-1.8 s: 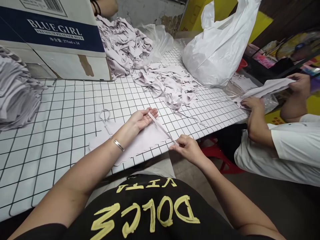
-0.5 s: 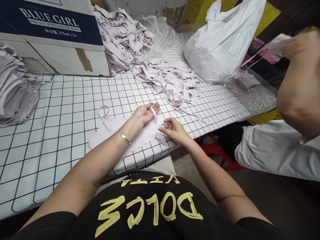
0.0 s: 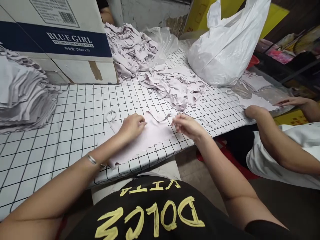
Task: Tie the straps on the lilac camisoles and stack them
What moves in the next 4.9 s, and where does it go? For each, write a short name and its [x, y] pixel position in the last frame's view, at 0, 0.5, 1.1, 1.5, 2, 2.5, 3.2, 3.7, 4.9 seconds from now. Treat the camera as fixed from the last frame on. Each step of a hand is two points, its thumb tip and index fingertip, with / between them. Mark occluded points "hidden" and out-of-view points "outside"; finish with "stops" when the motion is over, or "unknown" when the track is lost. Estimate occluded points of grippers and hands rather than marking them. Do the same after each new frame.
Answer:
lilac camisole: [142, 139] [138, 140] [133, 143] [133, 144] [134, 144] [135, 143] [142, 140] outside outside
left hand: [146, 122]/[146, 123] [146, 129]/[145, 131] [145, 128]/[143, 131] [144, 128]/[142, 132] [145, 128]/[142, 132] [146, 128]/[144, 131] [112, 148]/[105, 152] unknown
right hand: [172, 121]/[175, 121] [152, 108]/[156, 109] [142, 123]/[147, 116] [142, 125]/[148, 119] [143, 126]/[149, 121] [147, 125]/[146, 123] [170, 124]/[174, 125] [55, 84]/[54, 77] [112, 130]/[108, 121]

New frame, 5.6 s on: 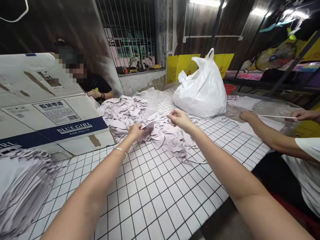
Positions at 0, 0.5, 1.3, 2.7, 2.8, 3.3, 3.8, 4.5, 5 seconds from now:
lilac camisole: [156, 128] [131, 142] [138, 179] [82, 162] [82, 157] [112, 164] [127, 238] [133, 227] [127, 233]
left hand: [145, 129]/[143, 131] [94, 139]/[97, 135] [121, 189]/[124, 182] [7, 180]/[15, 173] [13, 160]/[13, 159] [148, 153]/[148, 157] [100, 196]/[114, 181] [88, 200]/[98, 187] [65, 205]/[64, 202]
right hand: [166, 116]/[171, 117] [186, 108]/[196, 108] [152, 161]/[147, 158] [126, 123]/[134, 126] [115, 121]/[127, 122] outside/[98, 226] outside/[145, 223] [106, 208]/[111, 205] [96, 198]/[94, 214]

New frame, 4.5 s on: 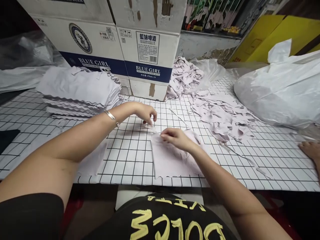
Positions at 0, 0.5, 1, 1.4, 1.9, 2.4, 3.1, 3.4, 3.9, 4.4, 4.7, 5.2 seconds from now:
lilac camisole: [176, 157] [177, 157] [177, 158] [174, 156] [177, 157] [178, 160] [177, 160] [177, 160] [171, 155] [163, 161] stops
left hand: [151, 127]/[156, 123] [149, 119]/[146, 118] [163, 129]/[166, 132] [158, 126]/[162, 124] [167, 148]/[166, 147] [175, 148]/[174, 149] [175, 148]/[173, 151] [176, 147]/[173, 151] [157, 152]/[156, 138] [129, 170]/[141, 165] [181, 179]/[185, 168] [192, 188]/[196, 161]
right hand: [162, 137]/[163, 138] [156, 128]/[150, 137] [166, 137]/[162, 141] [175, 155]/[175, 157] [174, 134]/[174, 133] [177, 142]/[181, 137] [174, 145]/[180, 143] [177, 147]/[180, 145] [174, 132]/[178, 127] [190, 176]/[185, 172] [190, 139]/[185, 136] [203, 116]/[213, 122]

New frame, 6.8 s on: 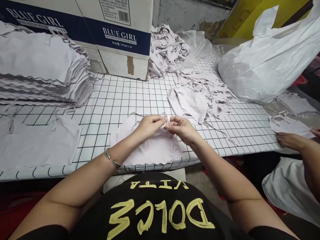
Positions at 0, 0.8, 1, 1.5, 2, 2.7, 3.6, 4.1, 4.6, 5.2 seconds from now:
lilac camisole: [149, 147] [144, 146] [144, 146] [143, 147] [145, 142] [149, 149] hidden hidden hidden outside
left hand: [167, 121]/[167, 124] [161, 139]/[159, 139] [161, 138]/[158, 140] [162, 138]/[159, 141] [157, 138]/[156, 133] [111, 158]/[112, 159] [71, 169]/[75, 169] unknown
right hand: [166, 128]/[168, 122] [162, 134]/[165, 127] [161, 135]/[165, 128] [162, 137]/[165, 131] [169, 126]/[168, 119] [179, 152]/[184, 150] [169, 157]/[166, 157] [122, 73]/[132, 76] [51, 128]/[58, 128] [59, 187]/[52, 163]

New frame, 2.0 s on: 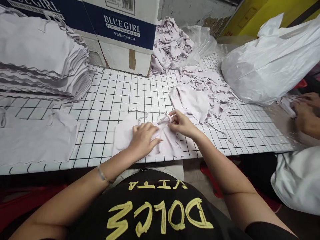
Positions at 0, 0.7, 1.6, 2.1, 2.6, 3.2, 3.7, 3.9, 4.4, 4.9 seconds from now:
lilac camisole: [149, 141] [160, 153] hidden hidden hidden hidden hidden hidden hidden hidden
lilac camisole: [190, 102] [190, 102] [190, 102] [190, 102] [190, 102] [190, 102] [188, 101] [191, 102] [192, 87] [168, 110]
left hand: [158, 136]/[157, 131] [111, 156]/[112, 156] [69, 166]/[73, 166] unknown
right hand: [171, 125]/[170, 117] [181, 152]/[185, 150] [171, 156]/[167, 156] [127, 65]/[138, 70] [48, 122]/[56, 122] [56, 183]/[48, 159] [193, 94]/[196, 93] [198, 91]/[202, 89] [228, 78]/[226, 79] [177, 123]/[178, 120]

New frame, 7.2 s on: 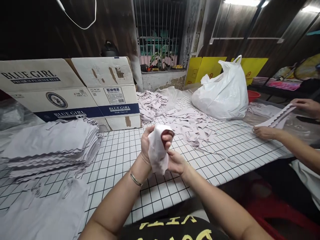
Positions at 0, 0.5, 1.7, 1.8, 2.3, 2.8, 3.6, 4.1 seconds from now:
lilac camisole: [159, 150] [160, 148] [197, 159] [185, 144] [155, 149] [161, 144] [156, 134] [144, 105]
left hand: [151, 126]/[164, 132] [154, 141]/[165, 139] unknown
right hand: [167, 146]/[162, 149] [173, 134]/[170, 134] [254, 130]/[244, 135] [241, 126]/[235, 131] [180, 161]/[184, 162] [191, 135]/[196, 137] [183, 129]/[178, 126] [174, 98]/[177, 97]

